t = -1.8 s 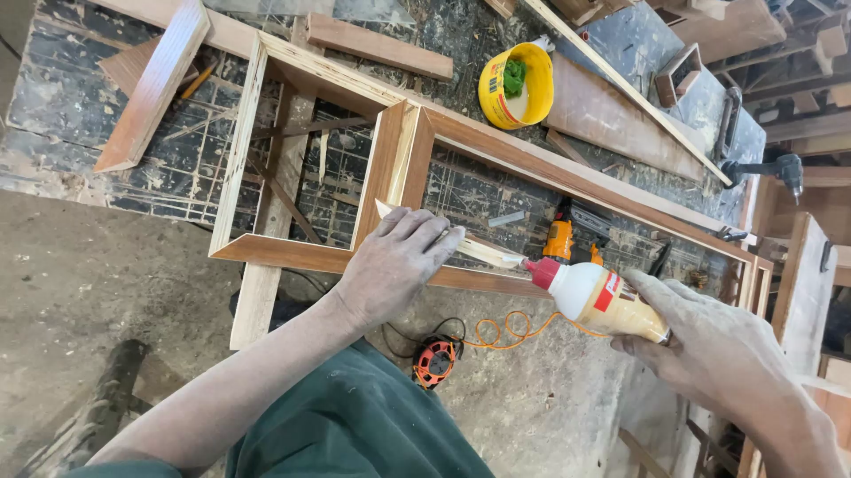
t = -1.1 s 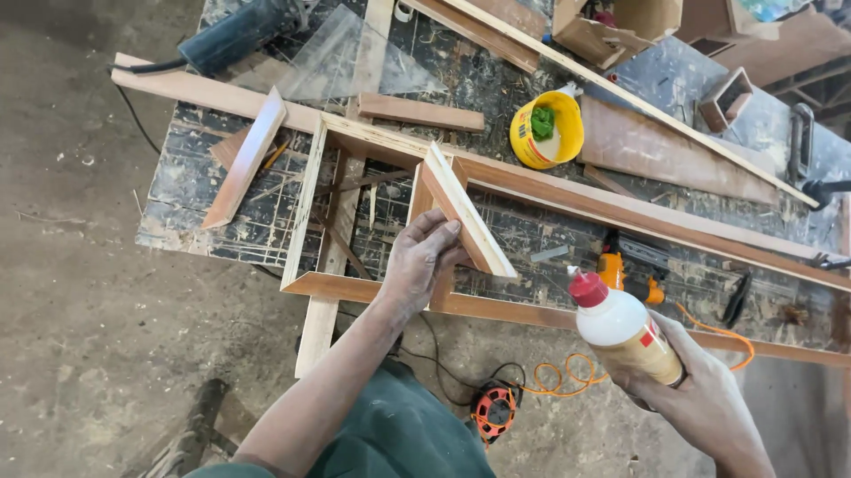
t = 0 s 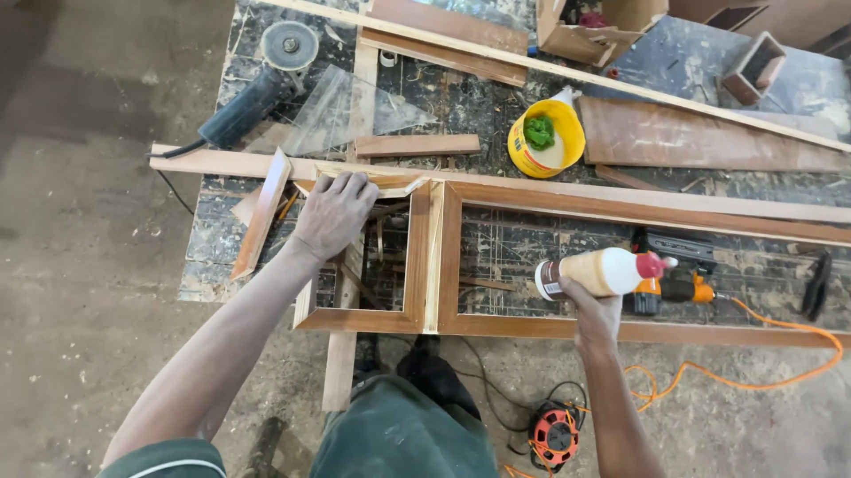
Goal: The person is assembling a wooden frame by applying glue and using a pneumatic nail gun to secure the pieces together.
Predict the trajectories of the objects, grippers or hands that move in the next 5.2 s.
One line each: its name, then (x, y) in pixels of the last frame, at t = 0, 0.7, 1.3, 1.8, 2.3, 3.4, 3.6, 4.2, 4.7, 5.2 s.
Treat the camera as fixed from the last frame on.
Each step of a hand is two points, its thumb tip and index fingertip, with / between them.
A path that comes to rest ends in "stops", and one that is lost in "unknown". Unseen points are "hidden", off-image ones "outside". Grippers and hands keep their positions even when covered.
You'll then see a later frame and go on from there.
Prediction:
glue bottle with red cap: (596, 274) (472, 342) (476, 321) (535, 261) stops
short mitered wooden trim piece: (364, 190) hidden hidden (357, 212) (347, 222) (362, 208) (363, 207) (348, 212) (359, 208) (360, 210)
left hand: (364, 203)/(366, 194) (400, 164)/(407, 141) (432, 146)/(439, 119) (362, 244)/(366, 219) (335, 233)/(344, 232) (356, 211)/(363, 215) (357, 211)/(364, 215) (341, 216)/(348, 226) (350, 211)/(357, 219) (353, 213)/(360, 219)
right hand: (565, 281)/(585, 259) (546, 222)/(568, 205) (476, 156)/(482, 146) (380, 223)/(375, 224) (368, 227)/(366, 228) (426, 276)/(419, 276) stops

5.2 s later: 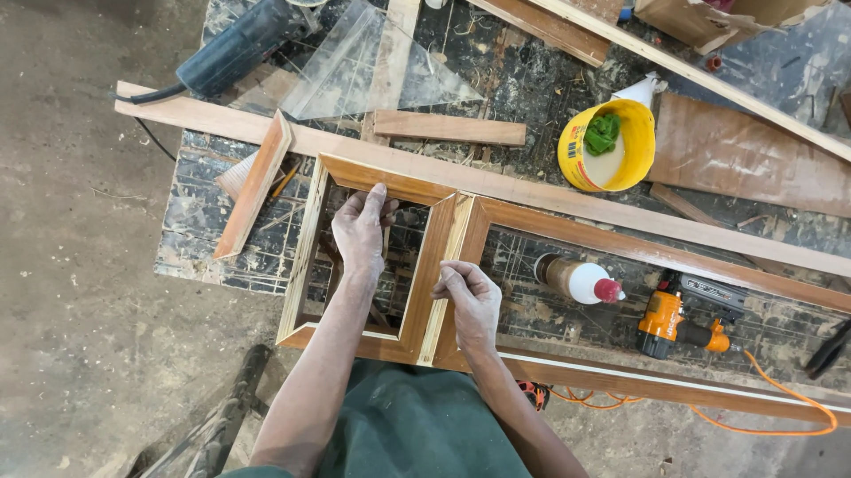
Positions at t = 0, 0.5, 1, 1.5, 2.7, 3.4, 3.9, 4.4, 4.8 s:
left hand: (378, 186)/(385, 192) (380, 186)/(385, 192) (378, 184)/(385, 187) (379, 181)/(386, 188) (380, 187)/(389, 192) (365, 180)/(373, 162) stops
right hand: (448, 271)/(443, 266) (462, 259)/(456, 256) (463, 187)/(465, 189) (461, 189)/(464, 191) (462, 195)/(466, 195) (465, 190)/(471, 195) (405, 201)/(410, 171) (408, 198)/(409, 169) (403, 195)/(406, 165)

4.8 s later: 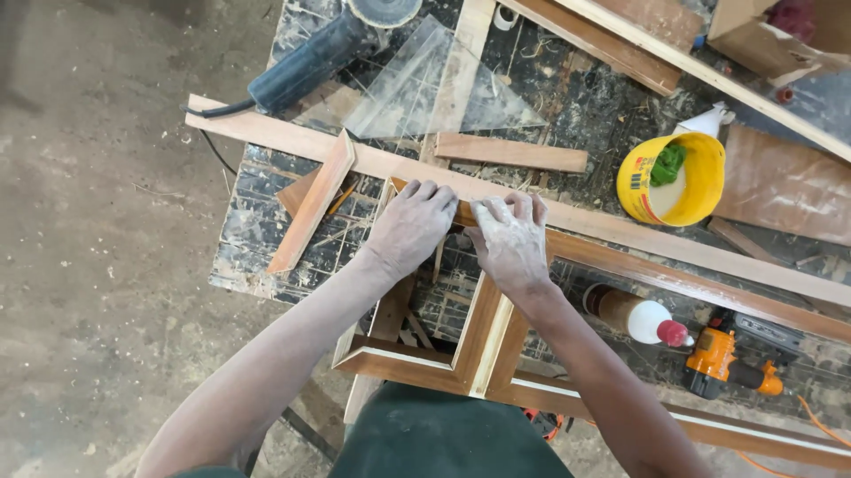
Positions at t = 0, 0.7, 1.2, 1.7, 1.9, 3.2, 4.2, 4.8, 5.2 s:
right hand: (469, 233)/(474, 203) (536, 312)/(543, 294) (489, 264)/(519, 223) (491, 276)/(505, 236) (517, 260)/(533, 224) (521, 275)/(504, 228) (479, 228)/(484, 199) (479, 224)/(484, 198) (505, 235)/(522, 194)

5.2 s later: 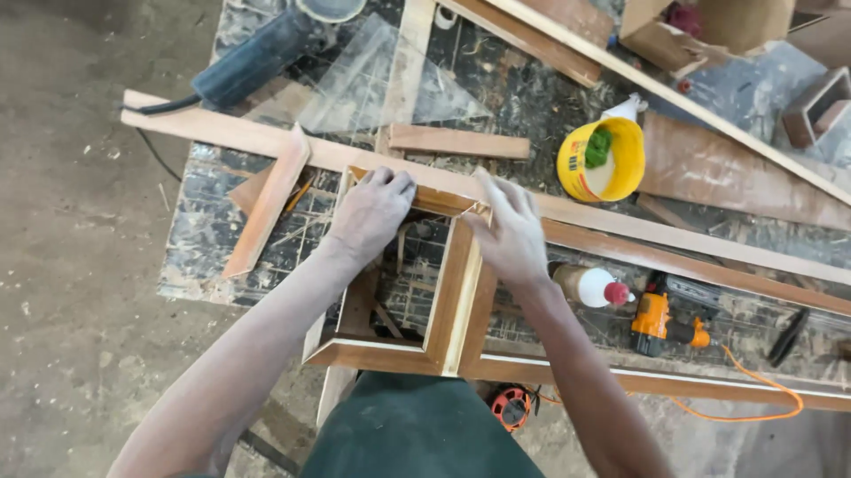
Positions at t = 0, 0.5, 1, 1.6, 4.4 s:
short mitered wooden trim piece: (418, 195) (410, 205) (410, 205) (389, 197) (426, 219)
orange pneumatic nail gun: (668, 317) (668, 317) (668, 317) (668, 317) (628, 133)
left hand: (399, 204)/(406, 189) (413, 239)/(453, 214) (417, 247)/(455, 222) (401, 249)/(440, 220) (472, 234)/(454, 230)
right hand: (468, 221)/(480, 181) (497, 303)/(510, 270) (483, 303)/(496, 268) (474, 310)/(473, 294) (678, 117)/(643, 147)

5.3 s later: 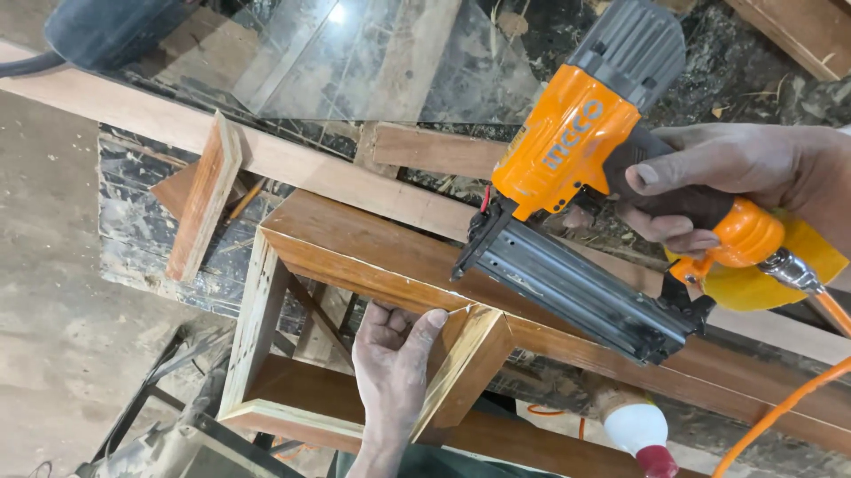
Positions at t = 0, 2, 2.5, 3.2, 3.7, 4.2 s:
short mitered wooden trim piece: (366, 276) (355, 271) (331, 306) (300, 288) stops
orange pneumatic nail gun: (605, 179) hidden hidden (727, 431) outside outside
left hand: (439, 315)/(419, 286) (415, 328)/(382, 284) (281, 305)/(247, 251) (261, 271)/(266, 242) (255, 254)/(230, 213) (194, 246)/(208, 219)

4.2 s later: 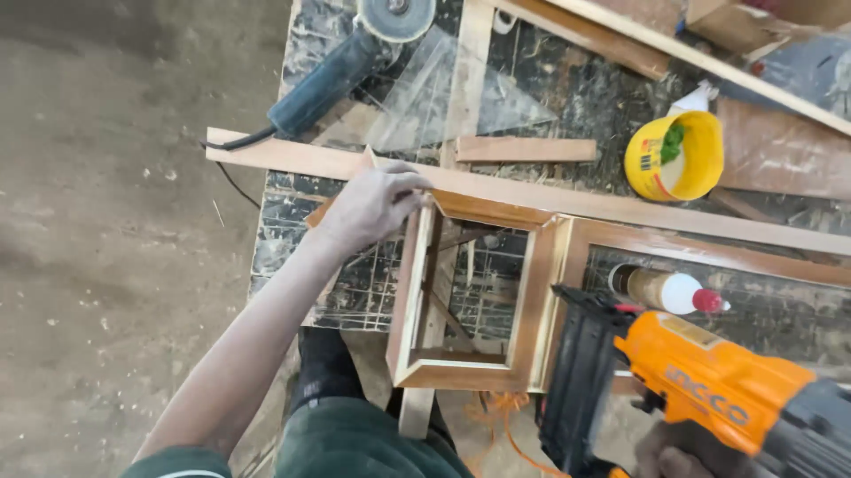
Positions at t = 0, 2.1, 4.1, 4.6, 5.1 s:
short mitered wooden trim piece: (489, 210) (462, 224) (488, 249) (490, 254) (481, 213)
orange pneumatic nail gun: (685, 392) (542, 348) hidden (540, 345) (596, 458)
left hand: (425, 196)/(427, 183) (421, 241)/(422, 200) (443, 256)/(474, 279) (443, 262)/(473, 279) (454, 263)/(460, 224)
right hand: (687, 437)/(680, 442) (493, 370)/(514, 359) unknown

